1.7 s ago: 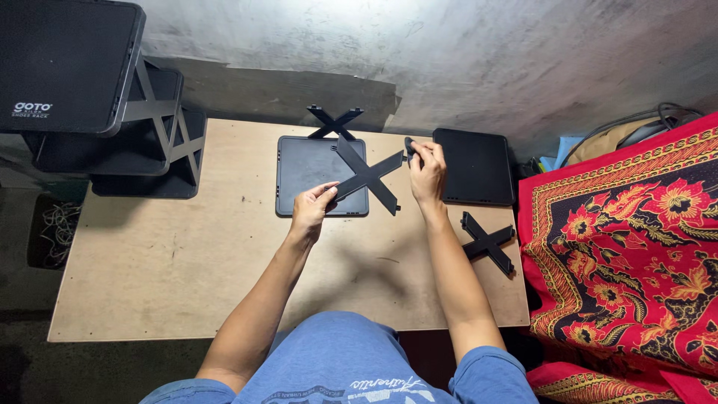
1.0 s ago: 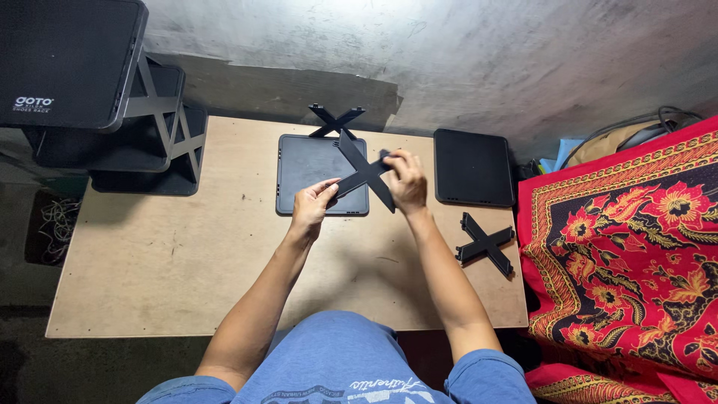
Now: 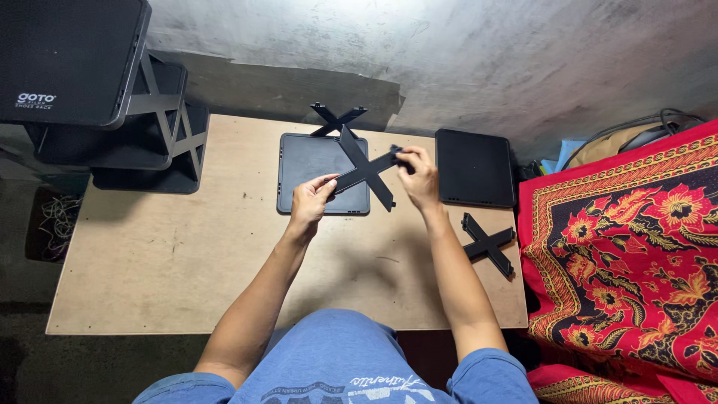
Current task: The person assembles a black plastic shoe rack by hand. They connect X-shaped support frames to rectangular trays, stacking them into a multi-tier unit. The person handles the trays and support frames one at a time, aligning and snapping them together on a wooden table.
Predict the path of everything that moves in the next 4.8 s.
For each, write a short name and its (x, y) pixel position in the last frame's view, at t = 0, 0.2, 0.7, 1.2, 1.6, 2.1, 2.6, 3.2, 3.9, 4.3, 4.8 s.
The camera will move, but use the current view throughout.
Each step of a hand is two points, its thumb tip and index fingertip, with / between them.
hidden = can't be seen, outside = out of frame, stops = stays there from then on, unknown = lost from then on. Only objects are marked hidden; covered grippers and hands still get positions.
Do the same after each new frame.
small dark wiping cloth: (401, 157) (415, 151) (368, 172) (398, 152) (372, 173) (396, 152) (373, 162) (350, 164) (398, 142) (358, 168) (392, 141)
right hand: (402, 166)/(398, 154) (415, 158)/(414, 145) (367, 180)/(367, 174) (396, 155)/(396, 145) (370, 178)/(367, 170) (396, 154)/(393, 144) (378, 171)/(372, 163) (357, 176)/(351, 166) (395, 148)/(395, 139) (365, 177)/(362, 168) (393, 148)/(391, 140)

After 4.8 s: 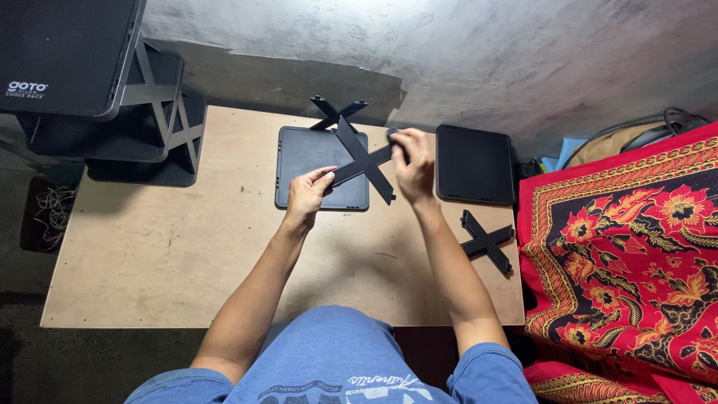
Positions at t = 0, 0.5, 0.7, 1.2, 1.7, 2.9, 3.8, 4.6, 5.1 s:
small dark wiping cloth: (396, 138) (388, 151) (409, 143) (340, 172) (412, 139) (369, 152) (386, 143) (405, 144) (358, 169)
right hand: (396, 145)/(395, 137) (391, 161)/(389, 152) (410, 146)/(410, 140) (347, 184)/(342, 174) (412, 141)/(412, 135) (378, 161)/(374, 150) (393, 156)/(386, 145) (407, 152)/(405, 142) (362, 179)/(360, 169)

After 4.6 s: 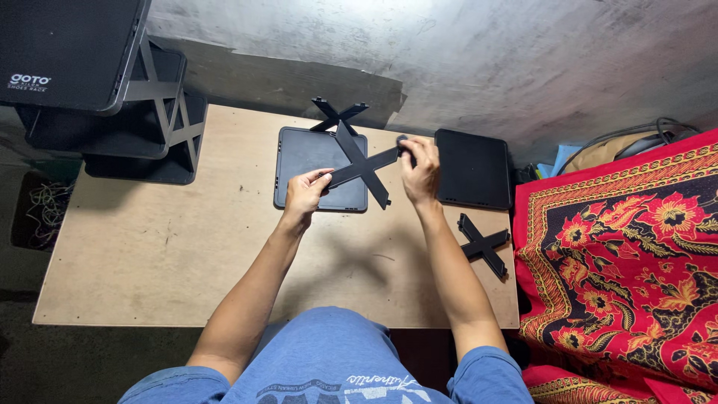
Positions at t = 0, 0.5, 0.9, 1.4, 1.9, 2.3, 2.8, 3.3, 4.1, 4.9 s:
black X-shaped support frame: (363, 166) (361, 167) (364, 166) (360, 165) (362, 167) (364, 165) (366, 170) (363, 174) (367, 152) (374, 167)
small dark wiping cloth: (404, 145) (356, 169) (408, 146) (353, 169) (403, 143) (340, 174) (413, 150) (391, 177) (390, 163) (401, 138)
left hand: (330, 175)/(335, 171) (330, 175)/(335, 171) (332, 176)/(336, 171) (330, 176)/(334, 172) (329, 177)/(334, 173) (332, 176)/(337, 172) (332, 176)/(337, 173) (329, 155)/(335, 151) (339, 181)/(345, 173) (341, 188)/(350, 180)
right hand: (406, 153)/(403, 143) (360, 180)/(358, 169) (411, 152)/(410, 143) (361, 179)/(354, 171) (406, 149)/(404, 138) (351, 187)/(343, 175) (418, 155)/(416, 142) (378, 182)/(379, 171) (391, 164)/(393, 157) (406, 148)/(400, 135)

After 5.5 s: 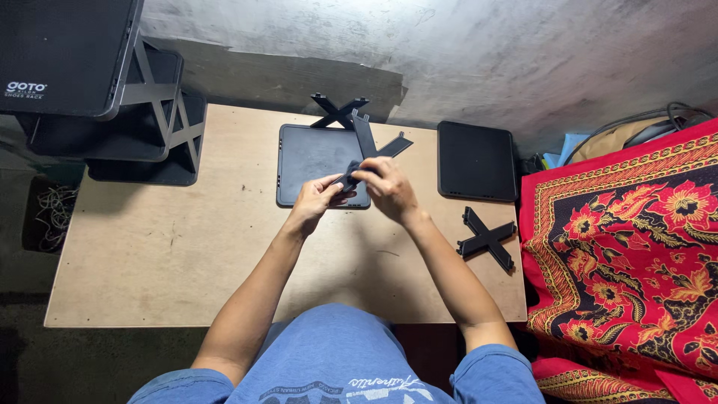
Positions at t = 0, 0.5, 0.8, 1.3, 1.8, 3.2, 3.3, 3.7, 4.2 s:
small dark wiping cloth: (352, 173) (416, 136) (352, 168) (409, 137) (348, 175) (422, 136) (419, 134) (344, 177) (417, 135)
right hand: (370, 183)/(356, 174) (421, 142)/(418, 129) (365, 177)/(355, 166) (414, 143)/(411, 131) (361, 185)/(353, 177) (426, 143)/(424, 130) (423, 143)/(422, 127) (358, 191)/(350, 181) (419, 143)/(418, 133)

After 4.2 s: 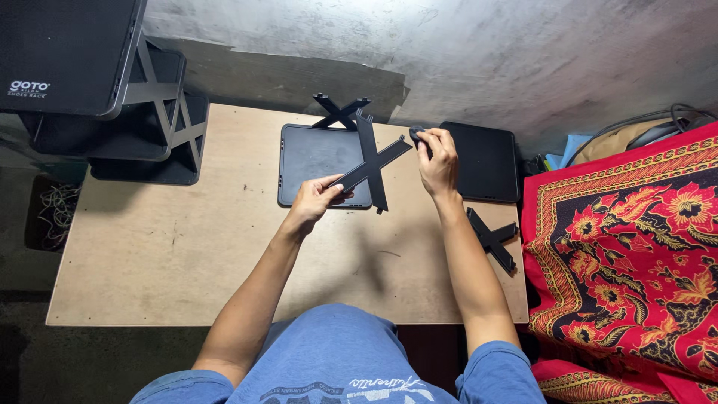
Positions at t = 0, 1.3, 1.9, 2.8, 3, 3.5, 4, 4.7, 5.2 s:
small dark wiping cloth: (417, 136) (348, 174) (414, 134) (413, 137) (402, 141) (376, 159) (401, 140) (413, 138) (343, 177)
right hand: (419, 143)/(419, 134) (360, 180)/(356, 171) (417, 140)/(418, 129) (416, 144)/(417, 135) (407, 149)/(406, 140) (382, 169)/(377, 159) (408, 152)/(403, 139) (420, 144)/(415, 134) (358, 191)/(347, 179)

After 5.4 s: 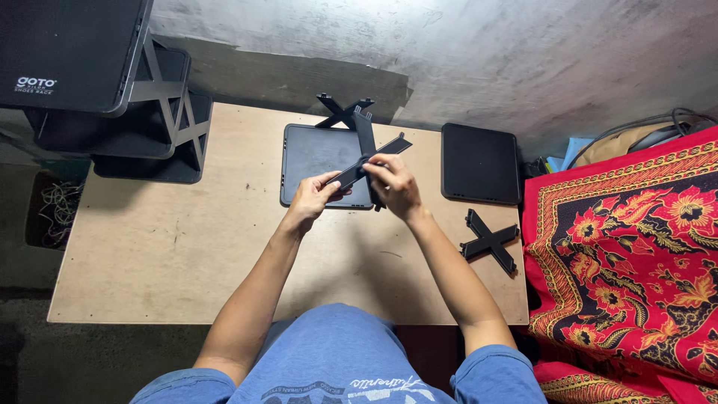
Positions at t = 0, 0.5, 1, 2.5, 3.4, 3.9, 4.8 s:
black X-shaped support frame: (370, 162) (372, 165) (372, 167) (376, 165) (377, 172) (353, 145) (365, 159)
small dark wiping cloth: (365, 165) (413, 138) (379, 159) (392, 161) (369, 127) (349, 156) (359, 119)
left hand: (339, 182)/(346, 173) (340, 183)/(346, 175) (340, 183)/(347, 174) (361, 196)/(348, 153) (359, 196)/(358, 173) (339, 170)/(333, 148) (349, 180)/(347, 157)
right hand: (373, 175)/(367, 166) (414, 144)/(413, 131) (385, 170)/(382, 163) (392, 154)/(392, 146) (373, 142)/(375, 126) (361, 177)/(359, 162) (361, 148)/(359, 130)

